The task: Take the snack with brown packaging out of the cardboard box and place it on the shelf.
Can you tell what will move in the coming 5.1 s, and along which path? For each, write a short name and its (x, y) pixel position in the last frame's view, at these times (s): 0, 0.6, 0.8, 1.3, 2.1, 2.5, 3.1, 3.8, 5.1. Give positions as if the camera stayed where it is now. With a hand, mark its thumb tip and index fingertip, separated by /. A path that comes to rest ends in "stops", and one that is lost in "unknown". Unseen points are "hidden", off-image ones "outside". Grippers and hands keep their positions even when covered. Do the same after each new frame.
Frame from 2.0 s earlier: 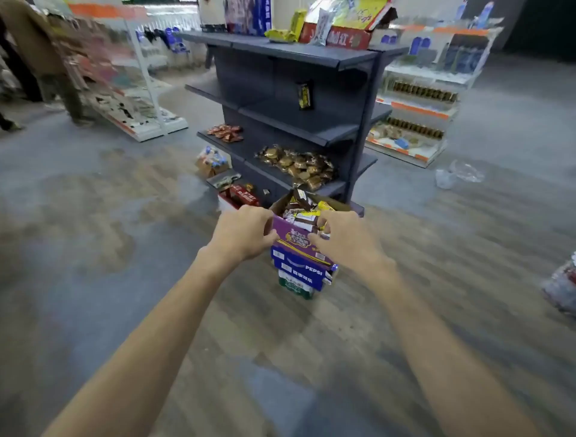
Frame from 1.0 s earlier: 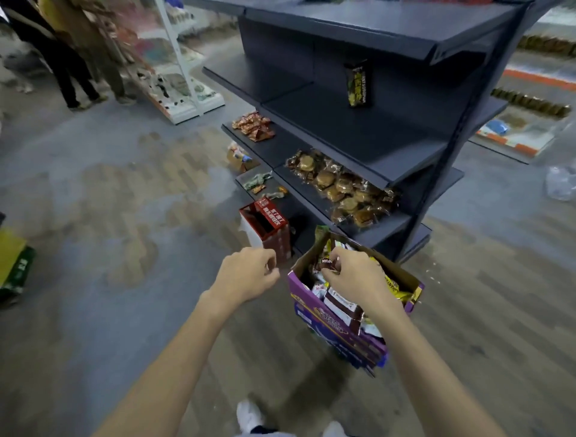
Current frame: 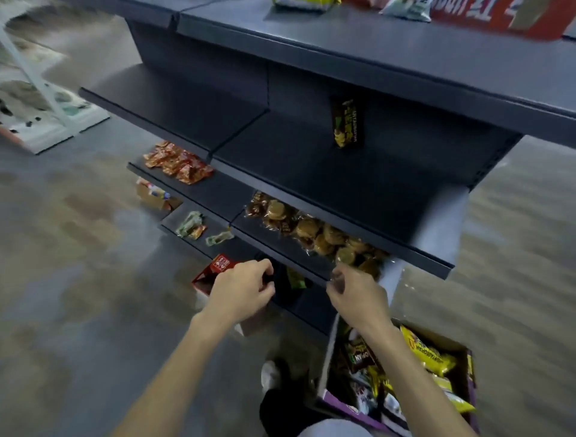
brown snack bag: hidden hidden hidden (382, 346) (382, 346) (382, 346) (388, 349) (402, 349) (385, 356)
brown snack bag: (396, 416) (396, 416) (396, 416) (396, 416) (396, 416) (396, 416) (421, 422) (416, 414) (402, 397)
left hand: (273, 276)/(274, 269) (320, 236)/(323, 233) (337, 255)/(339, 256) (362, 304)/(362, 299) (355, 334)/(364, 335) (346, 358)/(361, 356) (361, 344)/(380, 346) (391, 341)/(402, 334) (366, 368)/(391, 341)
right hand: (327, 280)/(331, 271) (358, 265)/(361, 262) (365, 282)/(369, 285) (371, 365)/(378, 375) (377, 415)/(380, 422) (392, 422)/(409, 429) (407, 399)/(420, 436) (410, 414)/(416, 418) (377, 388)/(415, 403)

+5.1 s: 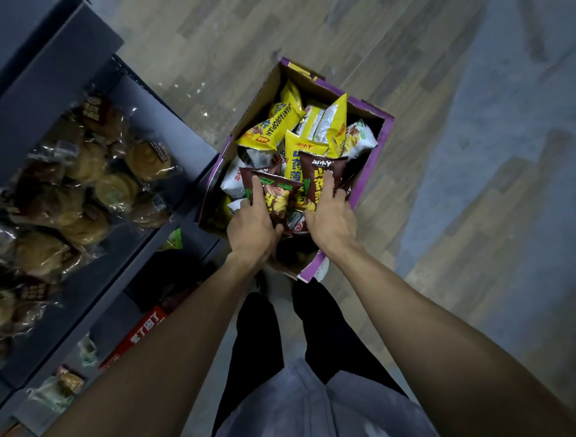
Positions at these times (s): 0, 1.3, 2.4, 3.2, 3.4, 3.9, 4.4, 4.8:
brown snack bag: (272, 193) (275, 191) (73, 374) hidden hidden hidden hidden outside
brown snack bag: (320, 182) (314, 183) (190, 298) hidden hidden hidden outside outside
left hand: (282, 224)/(255, 176) (294, 214)/(271, 172) (124, 359)/(19, 319) unknown
right hand: (306, 213)/(329, 171) (311, 212)/(325, 159) (194, 338)/(179, 226) unknown

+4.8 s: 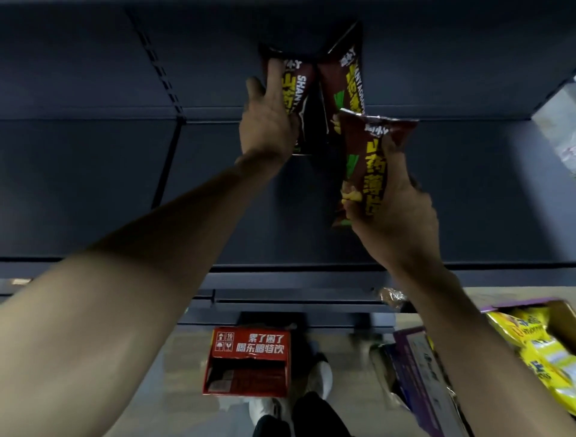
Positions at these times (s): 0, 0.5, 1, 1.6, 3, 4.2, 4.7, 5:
brown snack bag: (295, 101) (289, 87) (290, 87) (291, 84) hidden hidden hidden hidden
brown snack bag: (371, 169) (384, 173) (390, 178) (402, 178) (294, 90) (288, 109) stops
brown snack bag: (344, 81) (344, 81) (344, 81) (349, 81) (353, 92) stops
left hand: (288, 114)/(275, 58) (291, 101)/(268, 53) (305, 123)/(276, 64) (334, 139)/(340, 101) (242, 147)/(230, 125) (231, 168)/(223, 143) (294, 241)/(291, 191) outside/(574, 307)
right hand: (348, 190)/(388, 134) (359, 203)/(400, 141) (360, 203)/(409, 147) (369, 211)/(419, 153) (282, 132)/(295, 60) (275, 177)/(295, 96) (377, 251)/(419, 173) outside

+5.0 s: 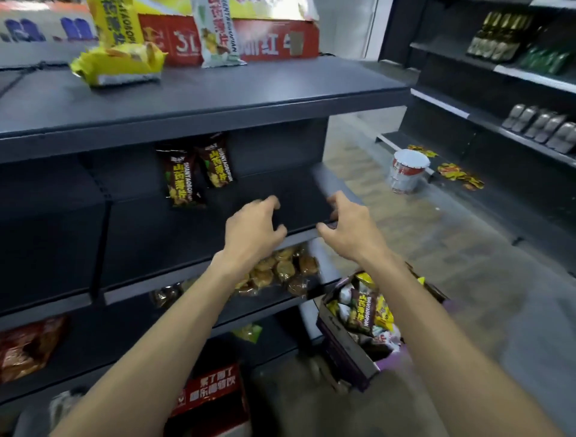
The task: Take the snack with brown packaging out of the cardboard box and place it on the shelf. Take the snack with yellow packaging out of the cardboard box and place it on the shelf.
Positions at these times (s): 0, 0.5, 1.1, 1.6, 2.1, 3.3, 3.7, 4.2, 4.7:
brown snack bag: (363, 308) (363, 308) (363, 308) (363, 308) (364, 301) (358, 300) (359, 304) (364, 294) (368, 281)
yellow snack bag: (383, 313) (383, 313) (383, 313) (383, 313) (384, 304) (377, 322) (376, 324) (380, 308) (397, 288)
left hand: (284, 221)/(278, 203) (400, 278)/(393, 261) (382, 280)/(378, 273) (373, 312)/(366, 305) (375, 302)/(364, 288) (367, 311)/(357, 287) (365, 318)/(356, 292) (372, 305)/(362, 282) (377, 296)/(364, 271)
right hand: (319, 222)/(329, 200) (447, 303)/(453, 285) (418, 301)/(426, 291) (401, 327)/(403, 319) (380, 307)/(391, 290) (393, 335)/(386, 300) (377, 323)/(391, 308) (387, 312)/(394, 291) (402, 291)/(414, 285)

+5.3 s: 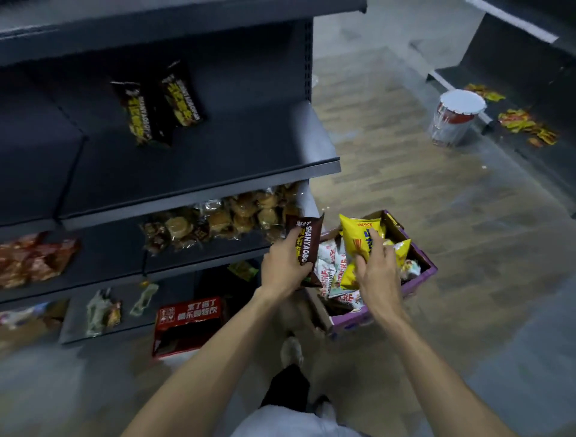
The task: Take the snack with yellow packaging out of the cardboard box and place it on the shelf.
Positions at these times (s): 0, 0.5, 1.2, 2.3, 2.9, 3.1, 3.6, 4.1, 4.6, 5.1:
brown snack bag: (305, 245) (171, 215) (125, 164) (179, 98) (170, 92) (142, 98) stops
yellow snack bag: (359, 245) (241, 208) (169, 162) (220, 114) (212, 112) (194, 116) (57, 121) outside outside outside
left hand: (312, 262)/(300, 225) (196, 232)/(161, 197) (150, 182)/(129, 155) (196, 112)/(173, 92) (179, 125)/(174, 96) (168, 123)/(165, 106) (69, 135)/(70, 122) outside outside outside
right hand: (359, 255)/(372, 229) (247, 211)/(254, 181) (184, 167)/(185, 141) (227, 120)/(232, 99) (220, 120)/(227, 99) (204, 125)/(212, 102) (86, 135)/(98, 100) outside outside outside

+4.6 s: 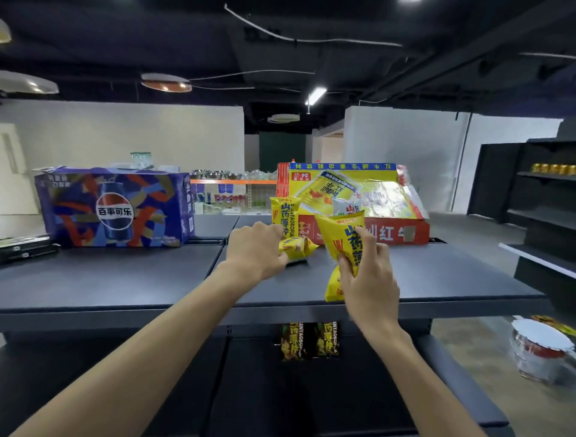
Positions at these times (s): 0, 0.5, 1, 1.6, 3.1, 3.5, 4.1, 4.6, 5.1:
yellow snack bag: (343, 250) (343, 216) (323, 209) (312, 214) (305, 211) stops
yellow snack bag: (295, 249) (295, 249) (270, 256) (254, 259) (254, 257) (251, 259) (266, 248) (282, 227) (287, 221)
left hand: (285, 248)/(275, 239) (288, 238)/(282, 230) (279, 257)/(277, 243) (262, 259)/(262, 243) (247, 270)/(240, 250) (239, 276)/(232, 256) (246, 243)/(255, 228) (254, 209)/(259, 212) (248, 221)/(258, 210)
right hand: (339, 256)/(356, 231) (336, 224)/(347, 206) (318, 213)/(326, 196) (315, 223)/(321, 203) (266, 243)/(266, 230) (270, 268)/(261, 248) (265, 261)/(264, 229) (276, 236)/(293, 223) (277, 225)/(298, 215)

